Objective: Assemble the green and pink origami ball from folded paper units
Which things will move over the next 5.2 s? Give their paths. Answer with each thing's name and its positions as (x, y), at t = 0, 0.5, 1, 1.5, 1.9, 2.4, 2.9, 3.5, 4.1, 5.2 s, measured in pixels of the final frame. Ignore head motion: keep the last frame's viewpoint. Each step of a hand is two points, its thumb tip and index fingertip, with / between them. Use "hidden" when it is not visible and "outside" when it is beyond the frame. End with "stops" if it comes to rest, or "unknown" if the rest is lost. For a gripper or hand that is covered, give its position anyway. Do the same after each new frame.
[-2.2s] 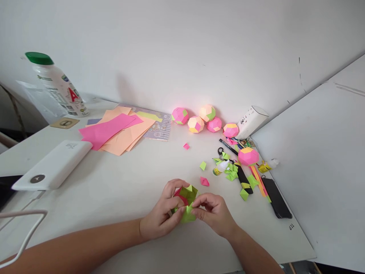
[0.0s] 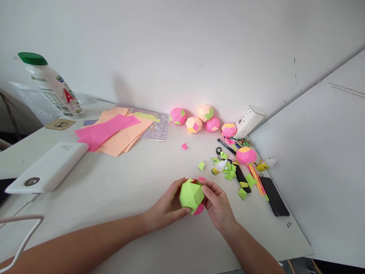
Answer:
green and pink origami ball: (192, 196) (193, 197) (191, 193) (190, 192) (191, 196) (189, 198) (184, 195) (183, 196) (182, 201) (184, 217)
green folded paper unit: hidden hidden hidden hidden hidden hidden hidden hidden (211, 188) (196, 193)
left hand: (189, 210)/(188, 179) (187, 214)/(191, 180) (186, 213)/(187, 175) (186, 208)/(186, 175) (182, 201)/(186, 175) (177, 190)/(197, 187) (178, 182)/(192, 183) (176, 181)/(191, 184) (175, 187)/(193, 191) (177, 217)/(200, 199)
right hand: (205, 185)/(201, 182) (206, 185)/(203, 180) (205, 185)/(198, 179) (201, 190)/(198, 193) (204, 184)/(198, 188) (197, 199)/(194, 206) (230, 174)/(224, 176) (234, 179)/(229, 174) (214, 187)/(215, 191) (216, 171)/(224, 163)

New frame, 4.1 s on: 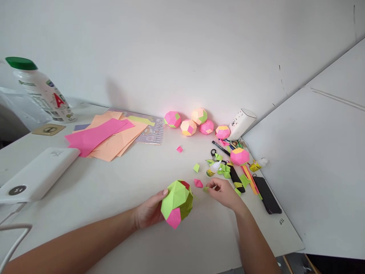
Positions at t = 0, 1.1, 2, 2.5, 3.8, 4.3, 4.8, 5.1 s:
green and pink origami ball: (177, 203) (179, 218) (181, 228) stops
small glue bottle with yellow label: (214, 168) (214, 168) (212, 184) (209, 188) (207, 187) (213, 184) (210, 179) (209, 184)
green folded paper unit: (206, 189) (190, 194) stops
left hand: (169, 189)/(188, 192) (171, 219)/(195, 200) (169, 245)/(196, 204) (169, 248)/(195, 203) (168, 251)/(194, 201) (171, 248)/(194, 200) stops
right hand: (208, 187)/(209, 192) (210, 172)/(218, 164) (211, 183)/(216, 178) (206, 185)/(211, 183) (200, 196)/(207, 184) (212, 186)/(218, 180) (208, 183)/(210, 175) (203, 185)/(210, 184)

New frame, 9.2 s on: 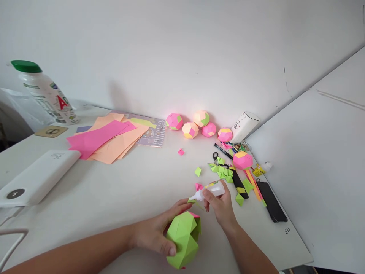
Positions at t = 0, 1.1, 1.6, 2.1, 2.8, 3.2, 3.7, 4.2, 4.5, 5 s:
right hand: (203, 189)/(210, 190) (202, 194)/(211, 192) (201, 196)/(211, 193) (202, 196)/(212, 193) (201, 196)/(211, 193) (204, 193)/(214, 191) (203, 190)/(213, 191) (208, 185)/(212, 189) (204, 188)/(210, 192) (205, 188)/(211, 190)

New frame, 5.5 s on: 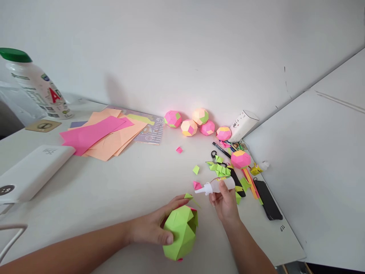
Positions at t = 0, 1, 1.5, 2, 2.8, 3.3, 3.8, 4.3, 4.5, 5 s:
green and pink origami ball: (180, 232) (177, 212) (177, 213) stops
small glue bottle with yellow label: (218, 186) (219, 197) (218, 198) (217, 199) (217, 197) (214, 196) (214, 195) (211, 194) (211, 195) (217, 180)
left hand: (170, 241)/(192, 201) (173, 201)/(191, 196) (173, 200)/(191, 197) (174, 199)/(192, 197) (174, 199)/(192, 198) (174, 197)/(192, 198) (173, 196)/(192, 198) (174, 198)/(192, 199) (174, 196)/(193, 198) (172, 205)/(191, 197)
right hand: (220, 179)/(215, 189) (220, 199)/(218, 191) (218, 201)/(217, 194) (216, 203)/(216, 195) (217, 201)/(217, 194) (215, 196)/(215, 194) (216, 191)/(213, 191) (213, 190)/(211, 193) (214, 190)/(210, 194) (222, 179)/(217, 177)

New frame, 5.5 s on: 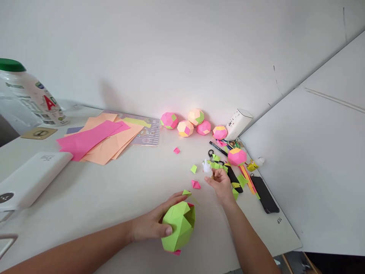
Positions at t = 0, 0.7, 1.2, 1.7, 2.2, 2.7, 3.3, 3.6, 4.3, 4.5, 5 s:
green and pink origami ball: (178, 227) (176, 211) (176, 222) (176, 224) (175, 214) (175, 198) stops
green folded paper unit: (186, 193) (186, 191) (185, 191) (186, 191) (195, 186) (192, 196) (190, 197) (189, 198) (188, 200) stops
left hand: (172, 231)/(189, 197) (169, 203)/(188, 194) (168, 218)/(190, 194) (168, 222)/(191, 196) (168, 207)/(187, 194) (168, 190)/(182, 181) (171, 192)/(181, 181) (171, 193)/(181, 182) (173, 195)/(181, 183) stops
right hand: (206, 177)/(217, 177) (206, 180)/(216, 176) (191, 192)/(190, 186) (188, 193)/(191, 194) (197, 184)/(197, 188) (194, 193)/(197, 198) (193, 194)/(196, 199) (192, 194)/(195, 200) (190, 196)/(194, 202) stops

